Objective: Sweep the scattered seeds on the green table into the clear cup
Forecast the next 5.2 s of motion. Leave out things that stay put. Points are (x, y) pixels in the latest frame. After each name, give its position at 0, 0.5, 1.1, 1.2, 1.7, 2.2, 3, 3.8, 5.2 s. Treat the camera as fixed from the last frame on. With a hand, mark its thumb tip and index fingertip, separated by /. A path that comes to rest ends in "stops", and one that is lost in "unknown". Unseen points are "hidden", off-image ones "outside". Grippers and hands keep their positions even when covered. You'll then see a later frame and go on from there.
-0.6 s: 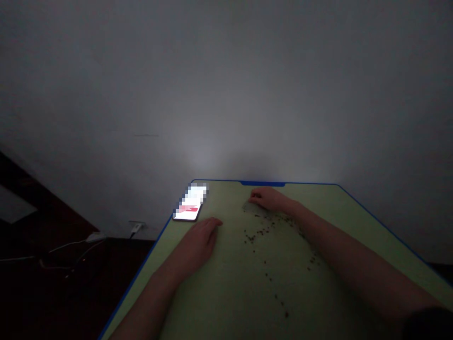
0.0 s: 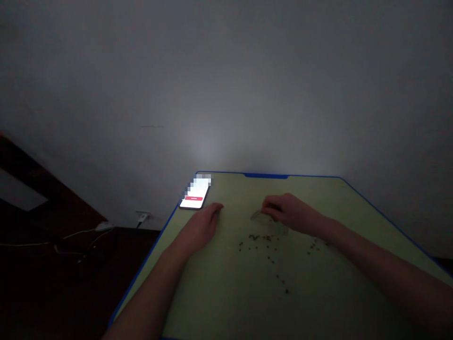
clear plastic protractor: (269, 223) (296, 249) (301, 251) (303, 253) (318, 255) (310, 258) (301, 261) (315, 292) (312, 287)
scattered seeds: (276, 241) (310, 220) stops
left hand: (218, 213)/(225, 208) (195, 200)/(204, 199) (180, 199)/(185, 195) (182, 199)/(186, 196) (186, 200)/(191, 197) (187, 201)/(193, 198) (191, 201)/(196, 199) (194, 202)/(199, 200) (195, 203)/(201, 200)
right hand: (262, 212)/(266, 218) (290, 229)/(291, 237) (293, 235)/(295, 245) (294, 237)/(295, 247) (304, 239)/(307, 251) (301, 239)/(302, 248) (291, 243)/(292, 254) (301, 269)/(309, 283) (298, 264)/(304, 278)

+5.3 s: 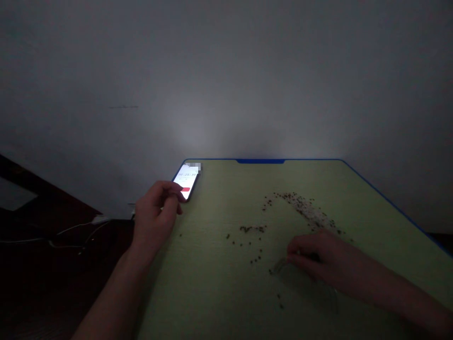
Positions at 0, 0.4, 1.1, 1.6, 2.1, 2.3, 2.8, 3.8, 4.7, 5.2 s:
clear plastic protractor: (304, 282) (301, 280) (288, 258) (287, 247) (286, 242) (272, 234) (168, 226) (219, 265) (268, 218) (268, 225)
scattered seeds: (310, 214) (310, 214) (310, 214) (310, 214) (310, 214) (310, 214) (310, 214) (310, 214) (305, 235) (288, 236)
left hand: (175, 197)/(181, 195) (176, 197)/(182, 194) (176, 197)/(182, 192) (174, 197)/(181, 192) (171, 197)/(177, 192) (168, 197)/(174, 191) (143, 197)/(149, 191) (156, 197)/(162, 191) (161, 197)/(169, 191) (162, 197)/(170, 192)
right hand: (290, 258)/(296, 272) (290, 255)/(294, 268) (284, 233)/(285, 243) (286, 226)/(285, 235) (276, 222)/(279, 231) (265, 214)/(269, 224) (172, 220)/(173, 223) (223, 256)/(215, 257) (273, 214)/(267, 216) (274, 219)/(269, 223)

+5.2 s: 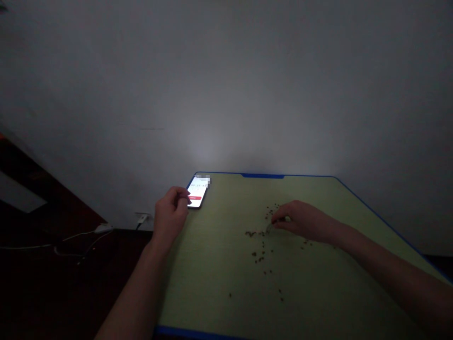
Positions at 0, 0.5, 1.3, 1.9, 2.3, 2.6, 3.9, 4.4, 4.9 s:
clear plastic protractor: (270, 230) (262, 243) (264, 260) (279, 279) (255, 274) (242, 291) (274, 307) (244, 281) (256, 219)
scattered seeds: (287, 236) (290, 212) (305, 226) (306, 224) (308, 228) (306, 228) (311, 222) stops
left hand: (183, 201)/(189, 197) (184, 200)/(189, 197) (186, 201)/(192, 197) (188, 201)/(194, 196) (189, 201)/(195, 198) (190, 202)/(196, 199) (192, 203)/(198, 199) stops
right hand: (276, 224)/(271, 228) (267, 235)/(262, 238) (261, 247)/(259, 251) (276, 260)/(269, 254) (252, 258)/(247, 253) (237, 277)/(229, 274) (266, 288)/(260, 288) (244, 283)/(236, 276) (256, 210)/(253, 209)

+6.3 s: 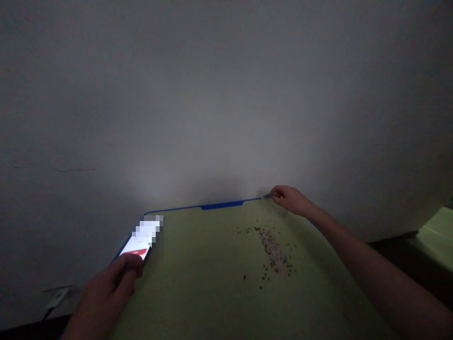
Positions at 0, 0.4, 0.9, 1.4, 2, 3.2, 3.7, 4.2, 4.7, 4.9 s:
clear plastic protractor: (268, 196) (230, 220) (241, 221) (267, 222) (296, 252) (349, 254) (341, 270) (334, 320) (296, 339) (288, 339)
right hand: (273, 200)/(268, 199) (235, 217)/(227, 221) (249, 216)/(242, 221) (274, 219)/(267, 222) (304, 251)/(295, 254) (355, 259)/(345, 249) (342, 265)/(333, 257) (333, 312)/(324, 294) (294, 325)/(299, 307) (282, 323)/(287, 305)

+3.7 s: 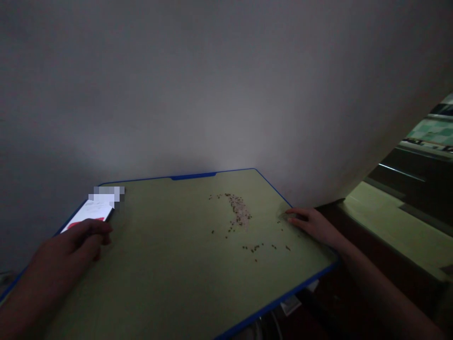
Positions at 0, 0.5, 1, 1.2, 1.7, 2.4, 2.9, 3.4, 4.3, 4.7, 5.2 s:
clear plastic protractor: (289, 222) (278, 255) (250, 271) (244, 272) (257, 274) (239, 292) (235, 296) (226, 282) (184, 314) outside outside
left hand: (101, 232)/(107, 233) (103, 233)/(108, 235) (100, 238)/(107, 237) (100, 237)/(109, 235) (99, 240)/(108, 236) (101, 242)/(111, 238) (101, 243)/(111, 239) (100, 244)/(111, 240) stops
right hand: (289, 218)/(285, 214) (278, 249)/(274, 239) (249, 262)/(255, 251) (240, 262)/(246, 250) (255, 262)/(256, 252) (241, 279)/(240, 266) (235, 284)/(234, 268) (225, 270)/(227, 258) (184, 297)/(181, 282) (165, 325)/(157, 313) outside

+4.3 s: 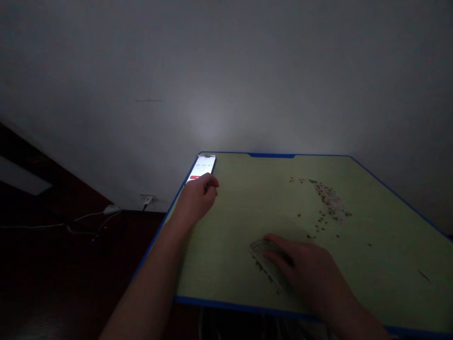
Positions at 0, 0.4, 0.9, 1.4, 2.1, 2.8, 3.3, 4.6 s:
clear plastic protractor: (270, 264) (254, 274) (242, 290) (239, 297) (315, 219) (358, 205) (317, 214) (369, 193)
scattered seeds: (331, 203) (331, 203) (331, 203) (331, 203) (327, 197) (326, 202) (298, 219) (305, 215)
right hand: (270, 251)/(264, 239) (256, 264)/(248, 253) (243, 284)/(242, 286) (243, 297)/(237, 295) (321, 218)/(318, 216) (355, 198)/(357, 206) (312, 203)/(314, 210) (366, 189)/(363, 191)

